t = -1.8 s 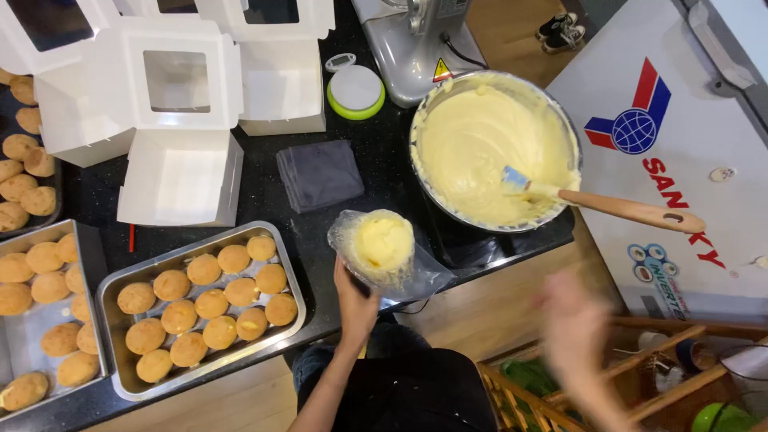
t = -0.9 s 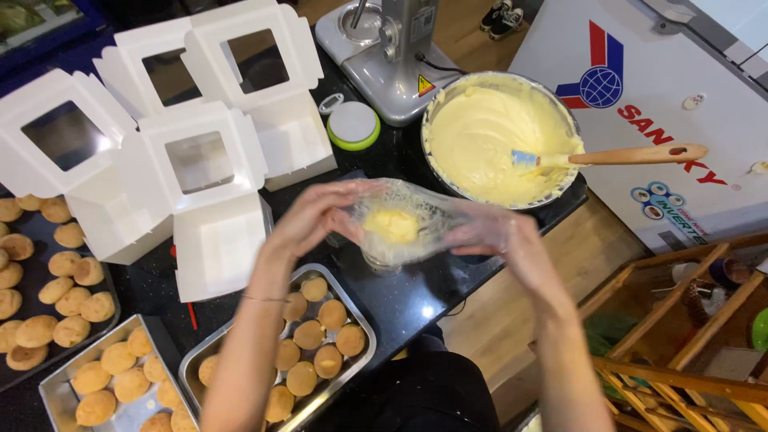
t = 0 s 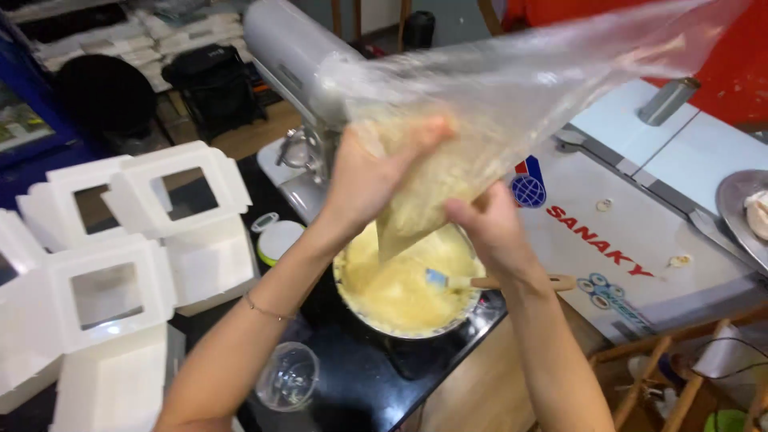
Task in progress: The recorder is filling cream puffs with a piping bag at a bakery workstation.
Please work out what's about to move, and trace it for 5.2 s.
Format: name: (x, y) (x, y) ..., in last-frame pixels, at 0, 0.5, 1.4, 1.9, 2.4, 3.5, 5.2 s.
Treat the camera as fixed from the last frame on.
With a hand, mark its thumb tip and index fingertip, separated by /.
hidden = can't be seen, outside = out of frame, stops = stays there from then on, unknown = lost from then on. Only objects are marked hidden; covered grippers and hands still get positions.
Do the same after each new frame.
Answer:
piping bag of yellow cream: (438, 168) (446, 215) (486, 242) (502, 278) (507, 304) (269, 343) (120, 368)
left hand: (440, 131)/(446, 127) (465, 112)/(465, 130) (507, 272)/(500, 212) (491, 306)/(503, 254) (335, 362)/(288, 301) outside outside
right hand: (446, 197)/(445, 156) (450, 169)/(426, 181) (507, 227)/(497, 224) (539, 266)/(511, 266) (567, 305)/(543, 300) (264, 303)/(252, 305) (130, 354)/(120, 362)

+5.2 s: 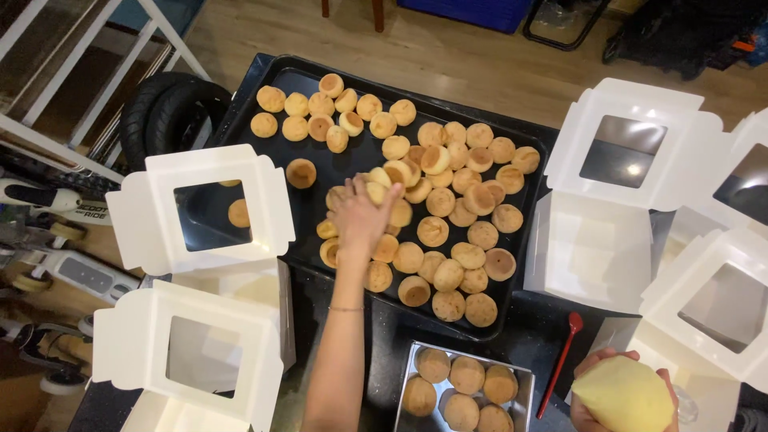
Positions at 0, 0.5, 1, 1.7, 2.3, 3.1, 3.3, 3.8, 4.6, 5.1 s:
piping bag of yellow cream: (624, 394) hidden hidden outside outside outside outside outside outside outside
round golden cream puff: hidden hidden (311, 160) outside outside outside outside outside outside outside
left hand: (391, 183)/(351, 176) (276, 112)/(251, 102) (315, 160)/(296, 155) outside outside outside outside outside outside outside/(421, 418)

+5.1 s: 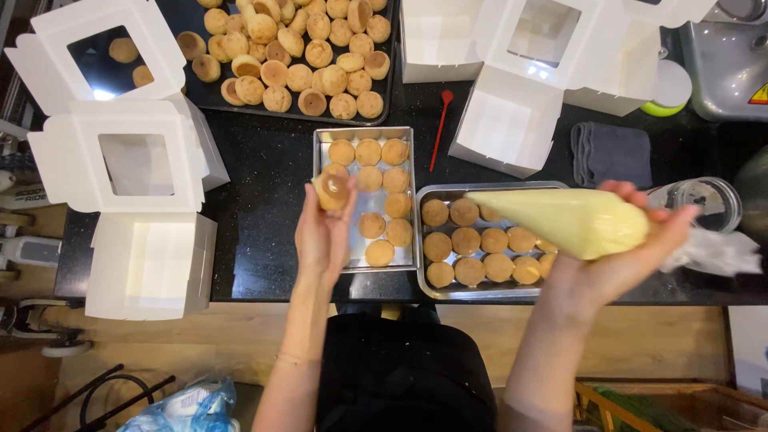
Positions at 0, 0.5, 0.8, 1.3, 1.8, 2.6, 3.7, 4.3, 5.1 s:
piping bag of yellow cream: (576, 221) (596, 217) (586, 213) (566, 196) (546, 212) (539, 180) (561, 287) (576, 291) (557, 289)
round golden cream puff: (332, 190) (352, 204) (358, 212) (350, 204) (367, 210) stops
round golden cream puff: hidden hidden hidden hidden outside (335, 63) (444, 241) (454, 247) (458, 255)
left hand: (320, 188)/(337, 173) (350, 201)/(340, 195) (350, 213)/(340, 199) (347, 223)/(343, 205) (244, 18)/(235, 9) (352, 76)/(322, 35) (427, 245)/(444, 221) (425, 253)/(455, 230) (428, 236)/(465, 221)
right hand: (699, 219)/(650, 221) (708, 220)/(668, 224) (666, 200)/(640, 209) (643, 182)/(618, 196) (604, 201)/(587, 207) (627, 152)/(603, 160) (757, 343)/(640, 321) outside/(670, 326) (753, 324)/(643, 317)

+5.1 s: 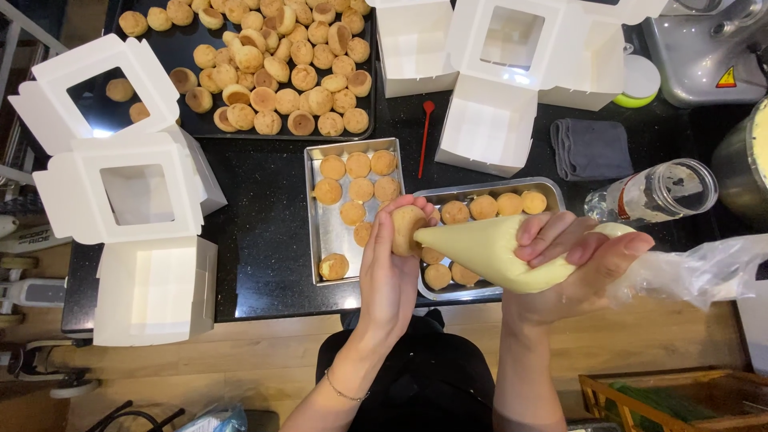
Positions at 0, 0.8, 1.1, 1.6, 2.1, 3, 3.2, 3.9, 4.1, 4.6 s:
piping bag of yellow cream: (498, 250) (461, 230) (444, 217) (586, 232) (731, 418) outside outside (600, 223) (552, 213) (508, 191)
round golden cream puff: (408, 228) (382, 222) (364, 218) (309, 210) (650, 181) (637, 129) (631, 106) (319, 239) (325, 242) (341, 242)
left hand: (381, 214)/(414, 199) (354, 211)/(380, 190) (337, 210)/(365, 185) (294, 206)/(321, 189) (634, 156)/(665, 172) (661, 121)/(641, 120) (644, 86)/(641, 99) (325, 251)/(314, 226) (332, 250)/(318, 228) (264, 99)/(263, 80)
right hand: (653, 252)/(574, 265) (561, 220)/(511, 234) (548, 186)/(510, 202) (710, 234)/(670, 239) outside outside outside (663, 214)/(654, 214) (617, 195)/(608, 192) (549, 167)/(535, 168)

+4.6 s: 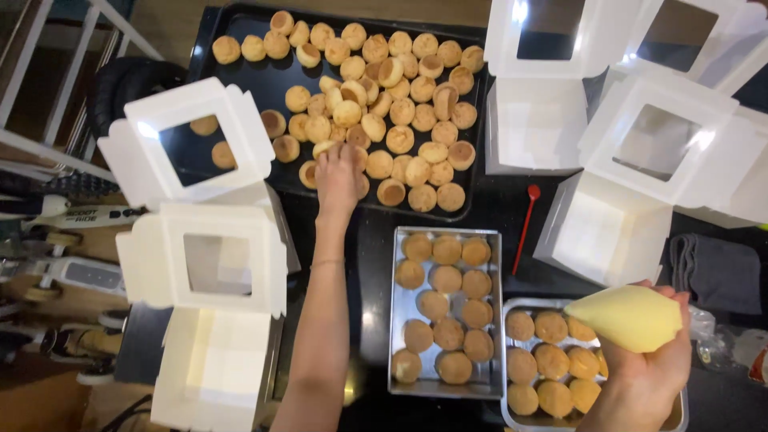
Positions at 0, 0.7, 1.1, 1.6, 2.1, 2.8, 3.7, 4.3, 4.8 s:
piping bag of yellow cream: (630, 317) (660, 341) outside outside outside outside outside (668, 429) (664, 430)
round golden cream puff: (356, 186) (422, 186) (592, 382) outside outside (634, 430) (604, 414) (569, 393) (537, 365)
left hand: (351, 170)/(352, 150) (409, 192)/(408, 180) (564, 375)/(583, 351) outside outside/(619, 431) (583, 417)/(586, 399) (559, 372)/(596, 356) (527, 361)/(555, 338) (495, 335)/(525, 318)
right hand: (688, 301)/(675, 306) outside/(737, 344) outside outside outside outside outside outside outside/(735, 416)

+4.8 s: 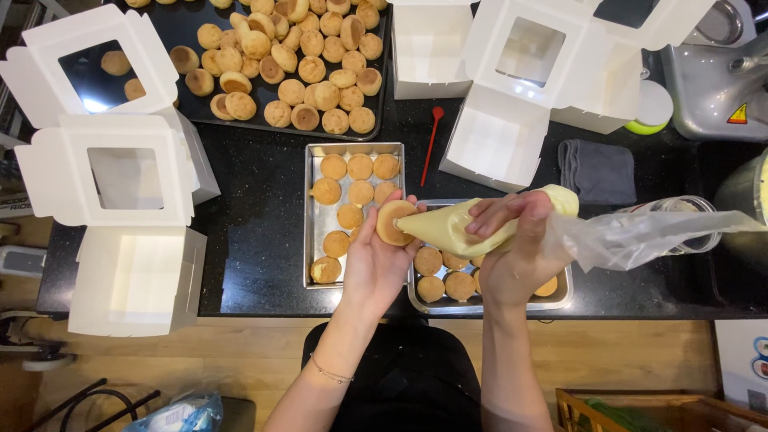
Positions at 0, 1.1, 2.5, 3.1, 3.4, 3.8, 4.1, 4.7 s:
piping bag of yellow cream: (462, 227) (541, 238) (534, 243) (541, 238) (538, 242) (528, 240) stops
round golden cream puff: (336, 244) (336, 244) (336, 244) (324, 242) (316, 242) (308, 241) stops
round golden cream puff: (397, 222) (312, 200) (315, 216) (306, 210) stops
left hand: (370, 208)/(397, 193) (321, 221)/(326, 193) (305, 218)/(316, 195) (330, 253)/(330, 224) (303, 243)/(310, 219) (291, 264)/(307, 242) (324, 267)/(307, 241) (325, 248)/(309, 251)
right hand: (544, 207)/(514, 211) (664, 242)/(623, 242) (657, 235)/(615, 240) (655, 230)/(617, 234) (649, 231)/(615, 235) (640, 227)/(605, 235) stops

